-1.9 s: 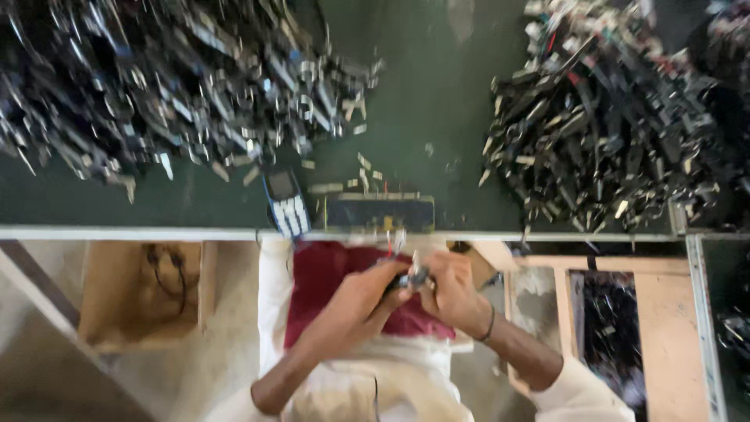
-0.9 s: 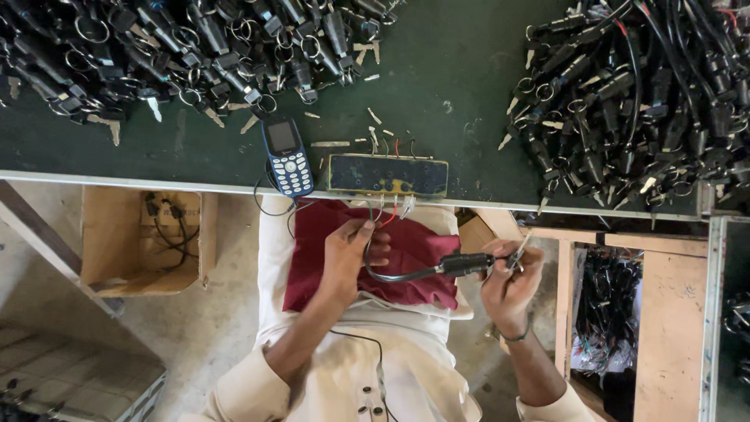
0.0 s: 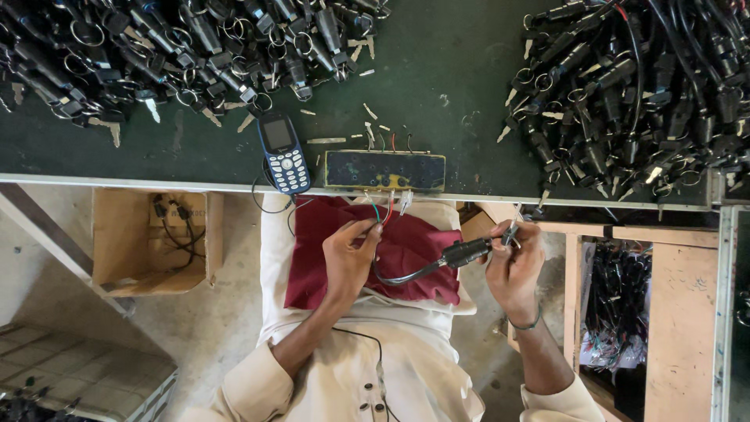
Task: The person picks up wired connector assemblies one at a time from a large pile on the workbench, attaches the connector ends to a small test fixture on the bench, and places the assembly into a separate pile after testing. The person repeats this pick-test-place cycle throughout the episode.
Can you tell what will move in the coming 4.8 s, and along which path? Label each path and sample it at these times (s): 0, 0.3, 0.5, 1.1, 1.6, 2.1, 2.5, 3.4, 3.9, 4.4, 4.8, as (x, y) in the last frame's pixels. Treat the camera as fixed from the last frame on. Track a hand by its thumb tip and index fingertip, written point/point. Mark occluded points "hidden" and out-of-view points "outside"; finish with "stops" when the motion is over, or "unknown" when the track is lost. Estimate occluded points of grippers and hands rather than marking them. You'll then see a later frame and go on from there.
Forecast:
black ignition switch with cable and keys: (464, 252) (463, 251) (463, 249) (462, 246) (460, 244) (459, 244) (430, 254) (280, 129) hidden hidden hidden
black ignition switch with cable and keys: hidden hidden hidden hidden hidden hidden hidden hidden hidden (738, 17) (725, 77)
left hand: (378, 228)/(377, 222) (378, 226)/(379, 221) (379, 226)/(379, 221) (374, 216)/(372, 211) (369, 215)/(366, 213) (372, 220)/(361, 206) (422, 275)/(431, 242) (275, 101)/(245, 52) outside (312, 201)/(330, 190) (367, 224)/(379, 194)
right hand: (499, 235)/(502, 231) (498, 234)/(502, 229) (498, 233)/(501, 228) (496, 231)/(499, 225) (495, 228)/(497, 223) (491, 230)/(493, 225) (448, 252)/(452, 236) (505, 212)/(498, 189) (717, 86)/(693, 94) (723, 13)/(738, 11) outside

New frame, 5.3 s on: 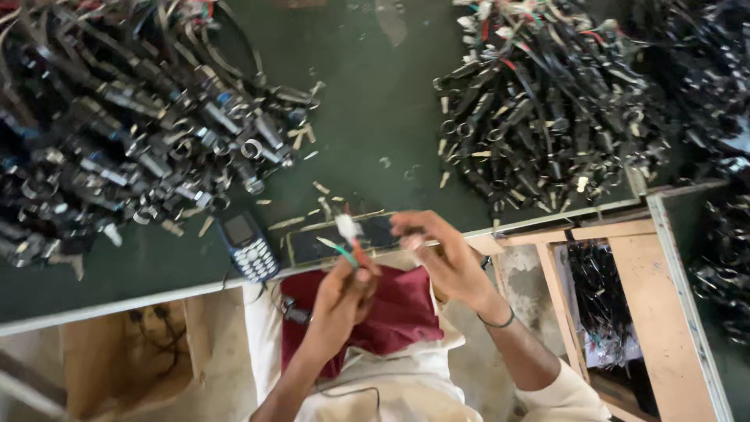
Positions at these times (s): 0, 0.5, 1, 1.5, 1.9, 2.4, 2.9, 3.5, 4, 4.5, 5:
black ignition switch with cable and keys: (328, 293) (366, 292) (361, 309) (343, 308) (349, 302) (346, 311) (347, 309) (349, 311) (345, 312) (351, 307) (375, 285)
left hand: (365, 270)/(376, 270) (364, 293)/(382, 295) (378, 306)/(384, 301) (360, 302)/(372, 305) (365, 304)/(383, 314) (373, 318)/(379, 332) (370, 316)/(378, 334) (369, 329)/(378, 343) (355, 316)/(374, 334) (217, 287)/(206, 253) (366, 291)/(374, 284)
right hand: (418, 245)/(402, 234) (387, 296)/(368, 282) (386, 294)/(384, 281) (400, 280)/(389, 283) (371, 293)/(356, 289) (363, 305)/(368, 312) (373, 294)/(372, 302) (371, 314)/(370, 322) (402, 292)/(379, 266) (370, 331)/(357, 301) (397, 307)/(390, 265)

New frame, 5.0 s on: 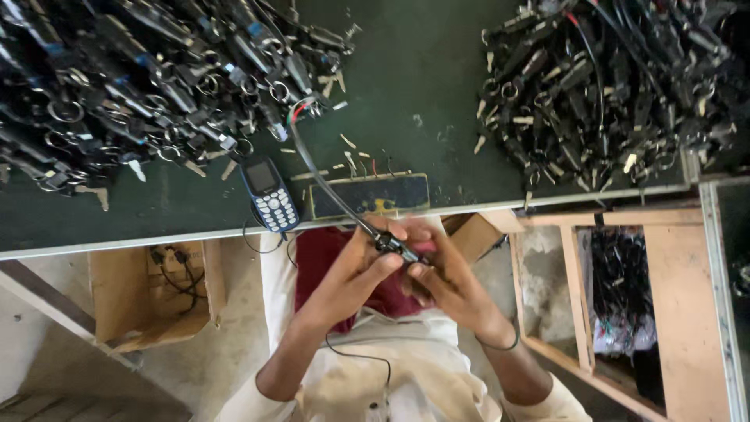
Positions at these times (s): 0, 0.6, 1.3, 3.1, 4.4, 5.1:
black ignition switch with cable and keys: (396, 247) (412, 252) (397, 226) (357, 73) stops
black ignition switch with cable and keys: hidden hidden hidden hidden (401, 253) (370, 268)
left hand: (387, 252)/(396, 245) (419, 264)/(421, 247) (368, 224)/(393, 198) (346, 203)/(344, 187) (406, 257)/(413, 257) (380, 264)/(393, 269)
right hand: (415, 272)/(412, 229) (419, 270)/(420, 265) (479, 248)/(491, 228) (633, 170)/(599, 157) (424, 222)/(415, 214) (427, 251)/(408, 251)

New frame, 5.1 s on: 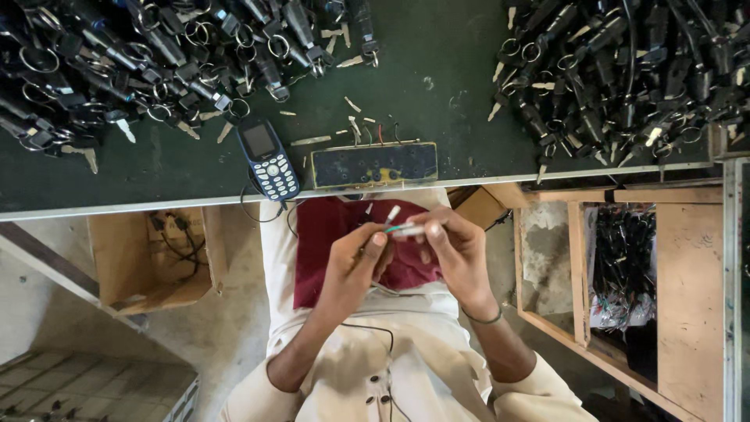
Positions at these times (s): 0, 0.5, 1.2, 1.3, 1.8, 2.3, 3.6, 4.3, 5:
black ignition switch with cable and keys: (373, 240) (376, 246) (367, 234) (364, 235) (363, 237) (364, 238) (365, 237) (372, 270) (396, 225)
left hand: (383, 237)/(397, 242) (385, 241)/(398, 237) (397, 238)/(407, 239) (392, 240)/(402, 238) (393, 248)/(400, 258) (397, 253)/(405, 266) (393, 262)/(408, 265) (353, 223)/(367, 238) (391, 203)/(401, 197)
right hand: (433, 224)/(413, 224) (427, 225)/(419, 228) (420, 225)/(406, 229) (415, 227)/(404, 229) (400, 240)/(394, 237) (396, 239)/(395, 243) (389, 256)/(395, 260) (368, 289)/(354, 260) (404, 252)/(405, 215)

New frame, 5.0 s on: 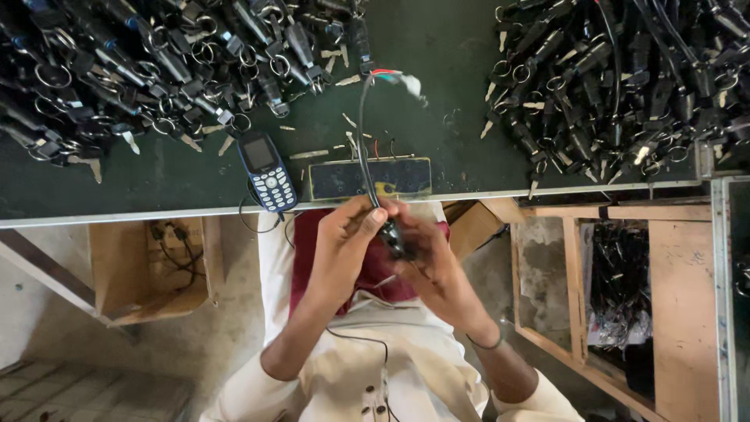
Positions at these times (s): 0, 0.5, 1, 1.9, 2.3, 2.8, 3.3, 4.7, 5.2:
black ignition switch with cable and keys: (390, 237) (399, 219) (364, 202) (396, 229) (400, 233) (396, 230) (403, 238) (331, 12) (331, 12)
black ignition switch with cable and keys: hidden hidden hidden hidden hidden hidden hidden (661, 51) (683, 101)
left hand: (385, 216)/(396, 210) (404, 231)/(405, 200) (357, 215)/(371, 179) (397, 237)/(400, 211) (402, 242)/(403, 219) (392, 236)/(398, 212) (399, 245)/(404, 221) (398, 270)/(406, 263) (399, 254)/(405, 224)
right hand: (398, 264)/(399, 228) (408, 254)/(410, 239) (472, 227)/(460, 232) (451, 241)/(449, 227) (461, 240)/(458, 240) (425, 269)/(432, 242) (425, 273)/(447, 241) (638, 48)/(675, 32) outside/(749, 49)

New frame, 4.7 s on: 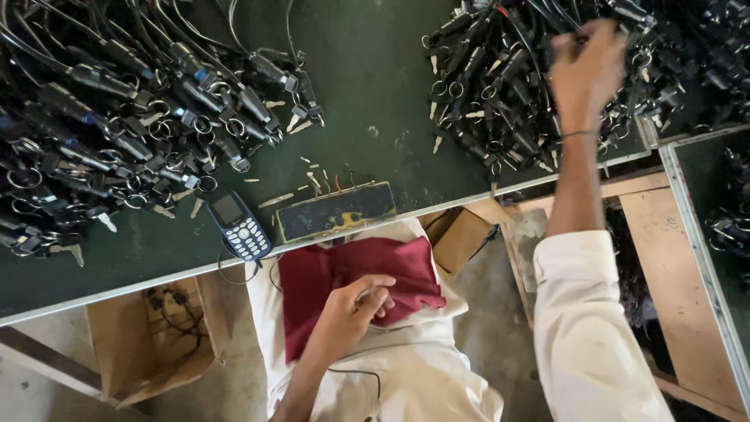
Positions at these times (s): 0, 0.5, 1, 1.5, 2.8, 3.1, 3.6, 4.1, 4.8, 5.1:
black ignition switch with cable and keys: (580, 45) (597, 88) (374, 259) (363, 274) (376, 286) (374, 275) (368, 273) (368, 279) stops
left hand: (384, 292)/(391, 283) (377, 277)/(378, 247) (374, 256)/(392, 258) (368, 263)/(378, 272) (374, 286)/(389, 304) (373, 282)/(376, 277) stops
right hand: (560, 46)/(587, 26) (647, 38)/(637, 35) (413, 229)/(393, 217) (392, 251)/(388, 241) (394, 281)/(373, 281) (384, 265)/(376, 261) (379, 266)/(376, 261) (380, 268)/(385, 271) (380, 266)/(382, 264) (375, 269)/(381, 270)

